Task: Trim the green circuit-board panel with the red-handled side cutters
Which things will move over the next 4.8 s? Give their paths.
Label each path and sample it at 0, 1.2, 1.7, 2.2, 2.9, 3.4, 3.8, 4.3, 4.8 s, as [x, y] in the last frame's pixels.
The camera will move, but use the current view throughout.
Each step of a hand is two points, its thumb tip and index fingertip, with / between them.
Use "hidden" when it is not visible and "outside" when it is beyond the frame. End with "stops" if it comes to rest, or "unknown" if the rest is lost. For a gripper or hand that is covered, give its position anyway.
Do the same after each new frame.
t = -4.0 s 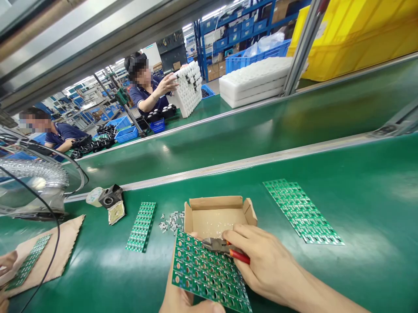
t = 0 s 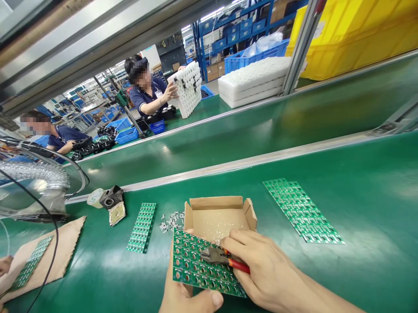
green circuit-board panel: [206, 263] [205, 260] [204, 259] [205, 260] [204, 256] [204, 256] [204, 256] [204, 257] [212, 273]
red-handled side cutters: [225, 259] [226, 263] [225, 263] [225, 264] [227, 269] [226, 271] [225, 268] [226, 268] [226, 248]
left hand: [217, 292]/[188, 230] [216, 290]/[189, 228] [214, 287]/[189, 229] [215, 290]/[193, 231] [212, 282]/[188, 229] [204, 275]/[182, 227] unknown
right hand: [237, 260]/[230, 261] [240, 262]/[235, 265] [238, 263]/[230, 263] [239, 262]/[235, 266] [241, 268]/[235, 269] [241, 270]/[239, 275] [239, 267]/[233, 269] [241, 265]/[238, 270] [236, 252]/[229, 251]

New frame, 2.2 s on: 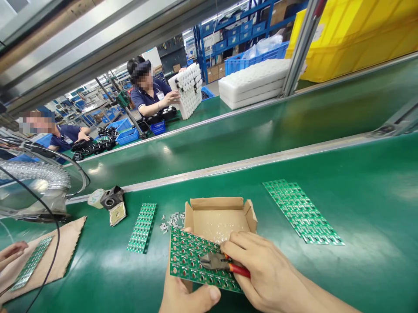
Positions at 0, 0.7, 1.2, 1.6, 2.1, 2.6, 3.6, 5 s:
green circuit-board panel: [205, 260] [204, 256] [204, 256] [204, 257] [204, 257] [212, 273] [216, 277] [214, 274]
red-handled side cutters: [225, 264] [227, 269] [226, 272] [225, 269] [226, 269] [226, 249] stops
left hand: [214, 290]/[194, 231] [212, 282]/[188, 229] [204, 275]/[183, 228] unknown
right hand: [239, 263]/[234, 267] [241, 269]/[235, 270] [241, 271]/[239, 275] [239, 268]/[233, 270] [241, 266]/[238, 270] [236, 252]/[229, 252] [238, 255]/[231, 254] [240, 253]/[237, 258]

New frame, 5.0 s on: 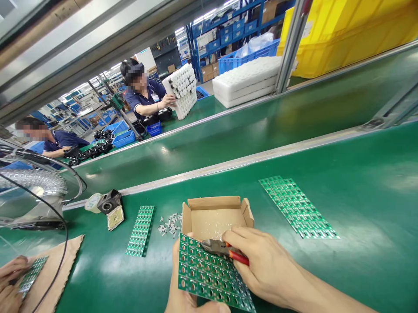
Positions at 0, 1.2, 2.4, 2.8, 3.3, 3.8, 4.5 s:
green circuit-board panel: [213, 275] [213, 270] [212, 267] stops
red-handled side cutters: [225, 250] [225, 251] [225, 259] [224, 260] [223, 257] [224, 258] [225, 266]
left hand: [213, 297]/[186, 237] [221, 299]/[190, 232] stops
right hand: [238, 253]/[235, 257] [236, 253]/[232, 255] [238, 261]/[230, 261] [238, 262]/[232, 264] [235, 260]/[228, 261] [237, 262]/[232, 263] [239, 267]/[235, 269]

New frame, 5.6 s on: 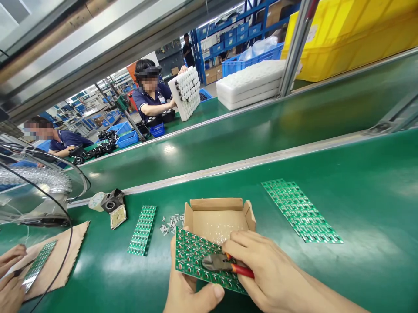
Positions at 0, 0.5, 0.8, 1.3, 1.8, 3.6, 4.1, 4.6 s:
green circuit-board panel: [210, 261] [212, 260] [212, 260] [211, 259] [211, 259] hidden [222, 278] [219, 275]
red-handled side cutters: [227, 265] [228, 271] [227, 273] [226, 269] [226, 270] [227, 249] stops
left hand: [212, 282]/[186, 227] [220, 288]/[186, 229] [216, 286]/[189, 229] [214, 282]/[187, 227] [216, 280]/[192, 224] unknown
right hand: [240, 268]/[235, 268] [241, 271]/[237, 273] [241, 273]/[239, 277] [238, 271]/[234, 271] [239, 272]/[235, 272] [238, 253]/[233, 254] [236, 252]/[231, 255] [238, 255]/[234, 258]

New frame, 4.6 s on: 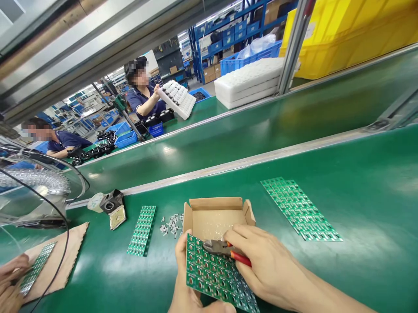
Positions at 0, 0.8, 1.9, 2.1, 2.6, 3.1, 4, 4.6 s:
green circuit-board panel: [219, 275] [221, 276] [218, 271] [219, 271] [219, 271] [219, 270] [220, 271] [217, 265]
red-handled side cutters: [227, 251] [225, 255] [226, 255] [226, 258] [226, 260] [225, 258] [224, 260] [225, 262]
left hand: [136, 303]/[118, 235] [231, 304]/[189, 231] [229, 301]/[192, 232] [230, 303]/[194, 233] [229, 302]/[190, 233] [230, 300]/[188, 233] [231, 299]/[188, 232] [228, 296]/[189, 232]
right hand: [238, 255]/[234, 257] [240, 257]/[237, 262] [238, 260]/[235, 261] [238, 262]/[230, 261] [239, 263]/[232, 264] [239, 264]/[232, 264] [238, 266]/[234, 267] [239, 269]/[228, 264]

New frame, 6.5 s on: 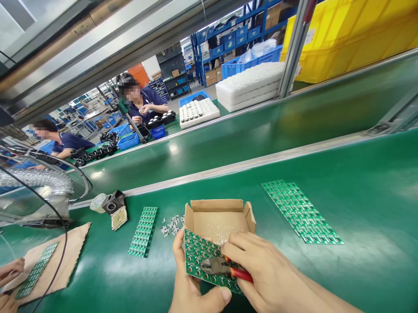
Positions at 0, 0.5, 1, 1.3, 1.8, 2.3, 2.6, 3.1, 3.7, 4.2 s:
green circuit-board panel: [216, 262] [217, 262] [216, 261] [217, 262] [219, 272] [226, 280] [228, 281] [227, 280] [228, 281] [225, 278]
red-handled side cutters: [227, 269] [225, 272] [224, 269] [225, 271] [228, 252] [227, 249] [227, 250] [226, 250] [225, 249] [226, 254]
left hand: [226, 291]/[186, 231] [226, 287]/[188, 232] [225, 287]/[186, 231] [226, 287]/[186, 232] [229, 302]/[193, 234] outside/[198, 238] outside/[198, 239] outside/[196, 236] outside/[197, 237] outside/[195, 234]
right hand: [240, 274]/[234, 272] [238, 272]/[235, 275] [238, 272]/[233, 273] [238, 275]/[234, 276] [239, 256]/[235, 260] [238, 253]/[232, 255] [239, 254]/[235, 258] [237, 257]/[233, 257] [237, 256]/[234, 258] [238, 260]/[231, 259]

